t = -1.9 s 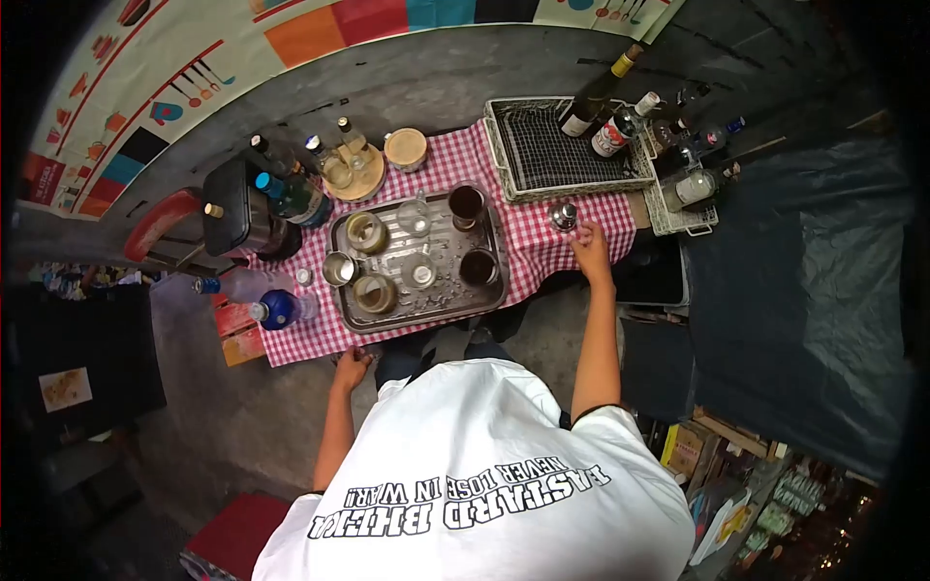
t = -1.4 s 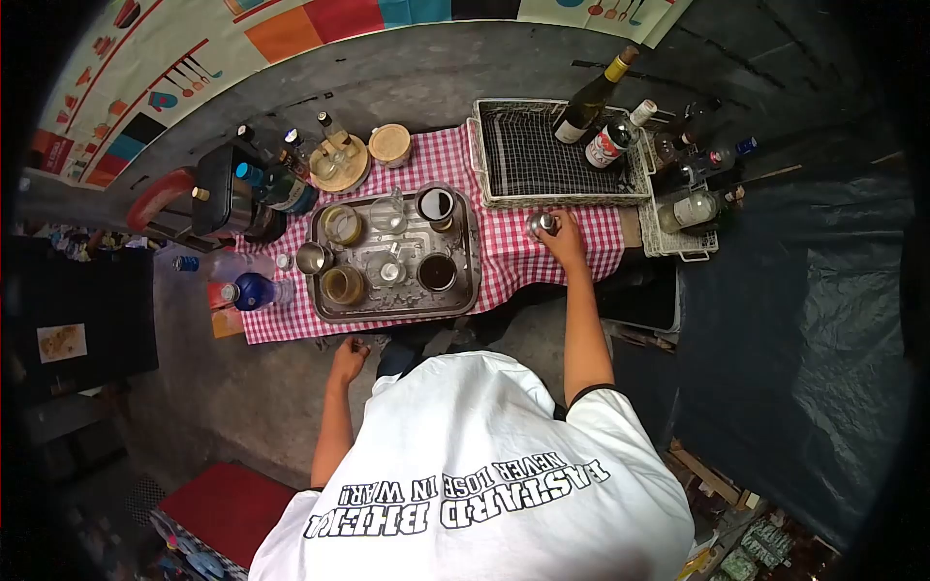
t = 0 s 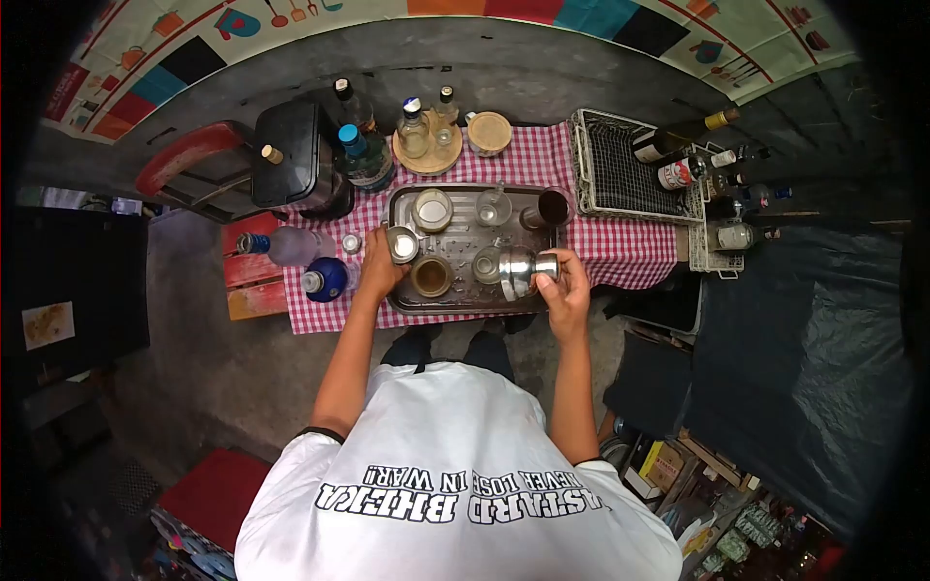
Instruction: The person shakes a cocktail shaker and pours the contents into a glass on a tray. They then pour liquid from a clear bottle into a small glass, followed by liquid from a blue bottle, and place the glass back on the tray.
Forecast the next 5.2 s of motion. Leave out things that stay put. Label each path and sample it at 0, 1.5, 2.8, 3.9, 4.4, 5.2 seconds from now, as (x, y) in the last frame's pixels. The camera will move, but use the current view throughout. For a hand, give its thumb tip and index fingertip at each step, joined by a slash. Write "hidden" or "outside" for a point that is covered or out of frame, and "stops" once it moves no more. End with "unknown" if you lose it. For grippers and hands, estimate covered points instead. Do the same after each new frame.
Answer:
steel cocktail shaker lid: (525, 272) (412, 308) (437, 299) (736, 340) (766, 356) (720, 335)
steel cocktail shaker cup: (401, 244) (395, 312) (413, 299) (632, 317) (666, 328) (637, 322)
left hand: (406, 266)/(385, 223) (431, 340)/(411, 251) (449, 328)/(429, 232) (640, 338)/(643, 267) (683, 351)/(677, 285) (656, 350)/(640, 283)
right hand: (539, 276)/(544, 255) (433, 318)/(459, 270) (445, 333)/(471, 235) (688, 336)/(721, 282) (733, 352)/(750, 292) (675, 337)/(700, 278)

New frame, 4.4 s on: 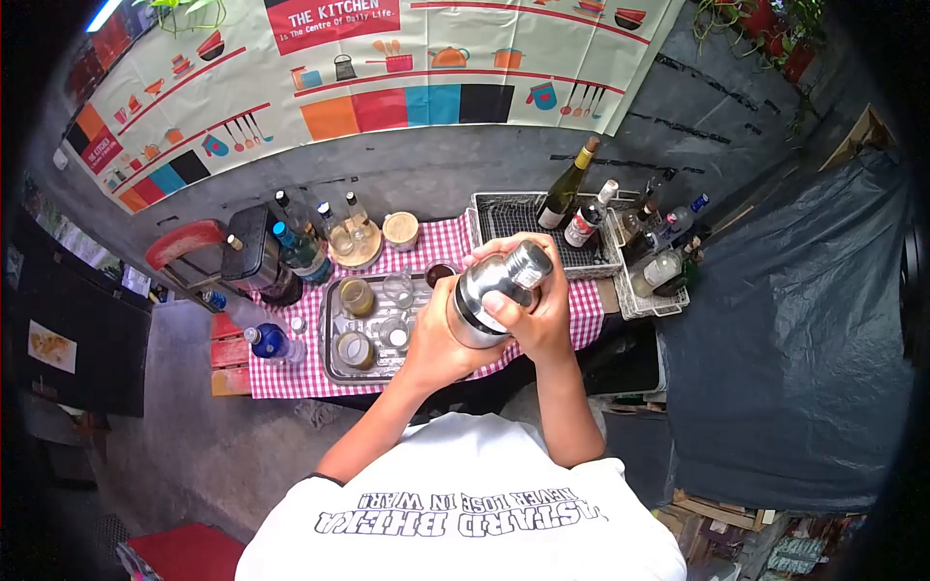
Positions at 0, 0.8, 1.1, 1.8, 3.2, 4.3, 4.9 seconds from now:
steel cocktail shaker lid: (504, 283) (445, 277) (356, 269) (243, 277) (364, 284) (377, 276) (376, 289)
steel cocktail shaker cup: (468, 322) (430, 317) (364, 312) (275, 317) (355, 312) (378, 308) (364, 315)
left hand: (502, 346)/(472, 282) (457, 343)/(428, 285) (392, 339)/(371, 275) (293, 352)/(301, 289) (391, 328)/(356, 280) (410, 327)/(365, 285) (352, 343)/(340, 302)
right hand: (485, 301)/(504, 246) (426, 305)/(441, 251) (345, 307)/(353, 245) (242, 315)/(238, 256) (346, 255)/(363, 253) (368, 343)/(376, 244) (394, 294)/(375, 291)

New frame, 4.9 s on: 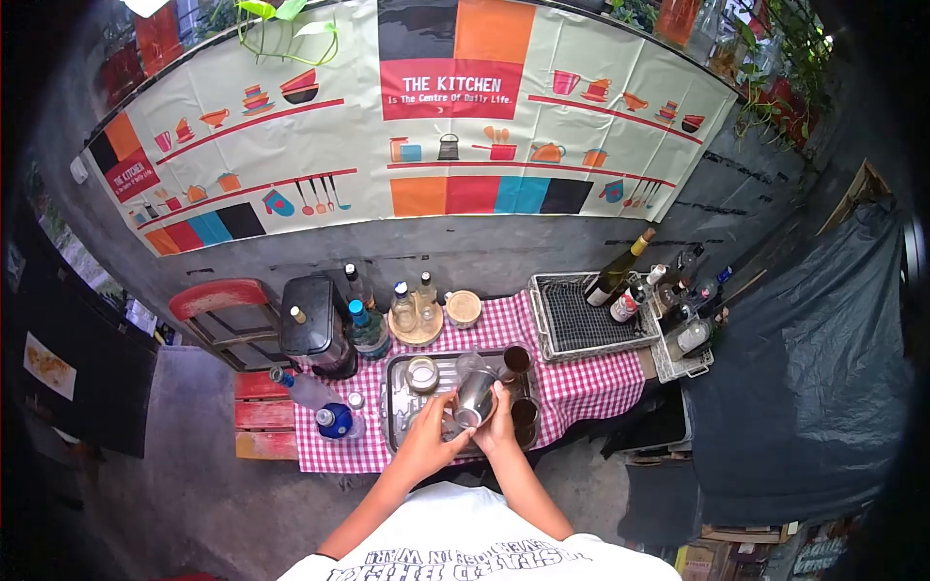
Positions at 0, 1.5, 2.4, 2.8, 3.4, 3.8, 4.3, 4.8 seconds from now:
steel cocktail shaker lid: (484, 379) (562, 393) (522, 412) (486, 388) (464, 385) (438, 410) (524, 395) (585, 387)
steel cocktail shaker cup: (472, 404) (549, 416) (506, 433) (471, 417) (434, 417) (419, 431) (492, 423) (555, 412)
left hand: (471, 433)/(454, 393) (553, 453)/(544, 412) (508, 459)/(489, 422) (466, 457)/(449, 414) (421, 453)/(409, 419) (418, 457)/(409, 420) (469, 459)/(465, 422) (542, 452)/(535, 416)
right hand: (497, 382)/(472, 378) (578, 392)/(553, 389) (498, 450)/(534, 393) (492, 392)/(492, 374) (451, 402)/(487, 370) (407, 444)/(451, 396) (518, 406)/(540, 378) (576, 394)/(589, 375)

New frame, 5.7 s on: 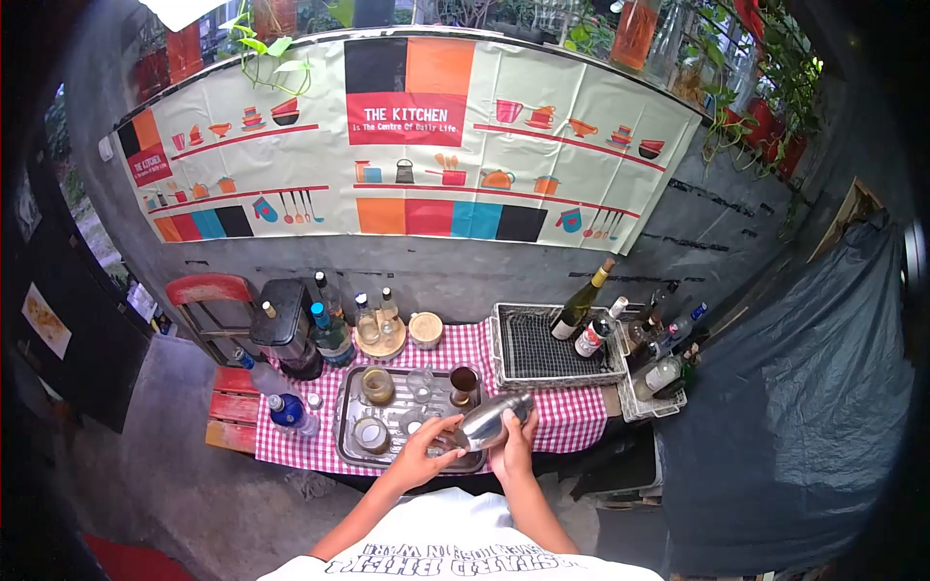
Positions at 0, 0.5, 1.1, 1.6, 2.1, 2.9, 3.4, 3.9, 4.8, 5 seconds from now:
steel cocktail shaker lid: (513, 405) (442, 411) (380, 419) (413, 427) (485, 417) (506, 394) (503, 400) (412, 402) (399, 394) (421, 384)
steel cocktail shaker cup: (481, 427) (416, 430) (359, 433) (395, 441) (447, 438) (479, 425) (475, 420) (395, 420) (375, 412) (389, 410)
left hand: (465, 455)/(462, 417) (404, 455)/(400, 414) (359, 461)/(359, 413) (371, 469)/(375, 428) (433, 471)/(428, 428) (468, 467)/(456, 421) (462, 451)/(456, 410) (400, 447)/(399, 399) (361, 436)/(356, 400) (383, 441)/(376, 396)
right hand: (504, 413)/(525, 398) (447, 414)/(446, 406) (342, 442)/(385, 412) (433, 429)/(422, 421) (460, 430)/(504, 409) (492, 416)/(519, 382) (503, 404)/(510, 396) (377, 429)/(409, 386) (405, 394)/(411, 387) (398, 395)/(449, 371)

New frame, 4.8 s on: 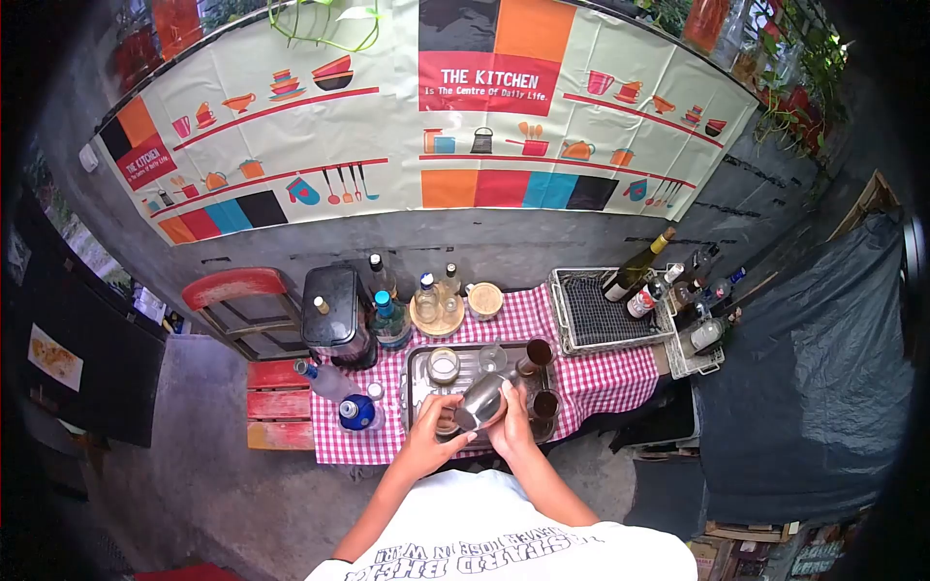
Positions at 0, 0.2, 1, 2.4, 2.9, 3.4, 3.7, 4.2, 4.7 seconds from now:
steel cocktail shaker lid: (501, 385) (529, 374) (600, 373) (634, 394) (644, 391) (547, 409) (520, 385) (477, 387) (429, 423)
steel cocktail shaker cup: (478, 408) (498, 405) (571, 399) (612, 414) (614, 411) (540, 430) (494, 419) (453, 418) (428, 444)
left hand: (472, 437)/(461, 400) (493, 437)/(478, 392) (563, 437)/(563, 389) (611, 440)/(609, 402) (613, 439)/(607, 400) (546, 447)/(528, 401) (497, 454)/(475, 407) (448, 452)/(433, 416) (443, 456)/(420, 412)
right hand: (505, 384)/(504, 373) (511, 390)/(553, 356) (598, 381)/(597, 364) (632, 397)/(627, 385) (631, 403)/(650, 382) (529, 442)/(567, 395) (505, 408)/(531, 367) (469, 399)/(488, 378) (410, 453)/(426, 412)

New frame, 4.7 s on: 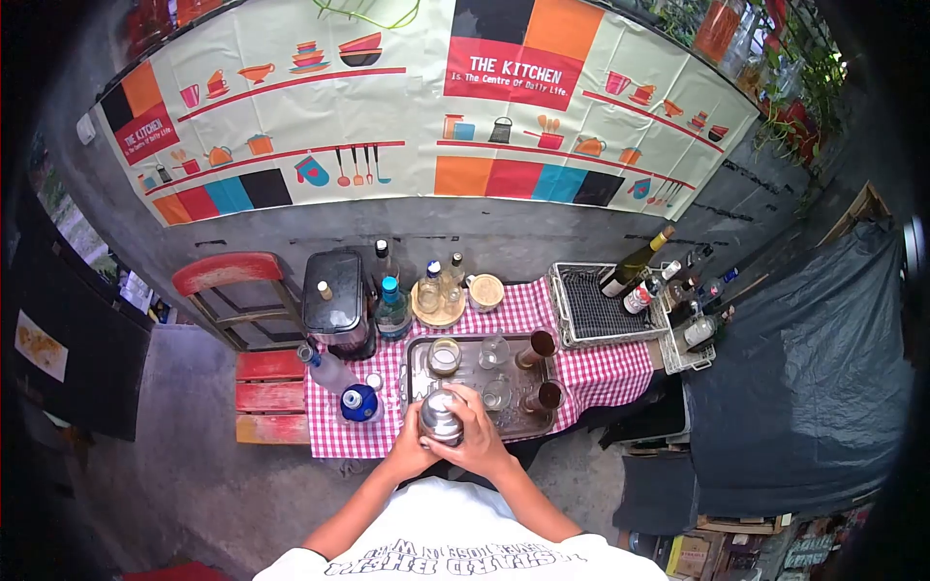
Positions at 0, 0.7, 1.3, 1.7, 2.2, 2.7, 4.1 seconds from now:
steel cocktail shaker lid: (443, 411) (557, 382) (597, 381) (606, 380) (616, 356) (573, 390) (486, 399)
steel cocktail shaker cup: (442, 433) (542, 403) (583, 401) (585, 406) (604, 378) (560, 411) (477, 421)
left hand: (455, 446)/(431, 401) (541, 436)/(538, 389) (580, 423)/(565, 378) (586, 434)/(568, 390) (614, 415)/(604, 373) (560, 433)/(545, 388) (475, 436)/(470, 386)
right hand: (424, 442)/(445, 399) (568, 380)/(545, 377) (576, 410)/(621, 369) (592, 401)/(618, 361) (622, 353)/(603, 351) (553, 419)/(594, 371) (460, 425)/(509, 388)

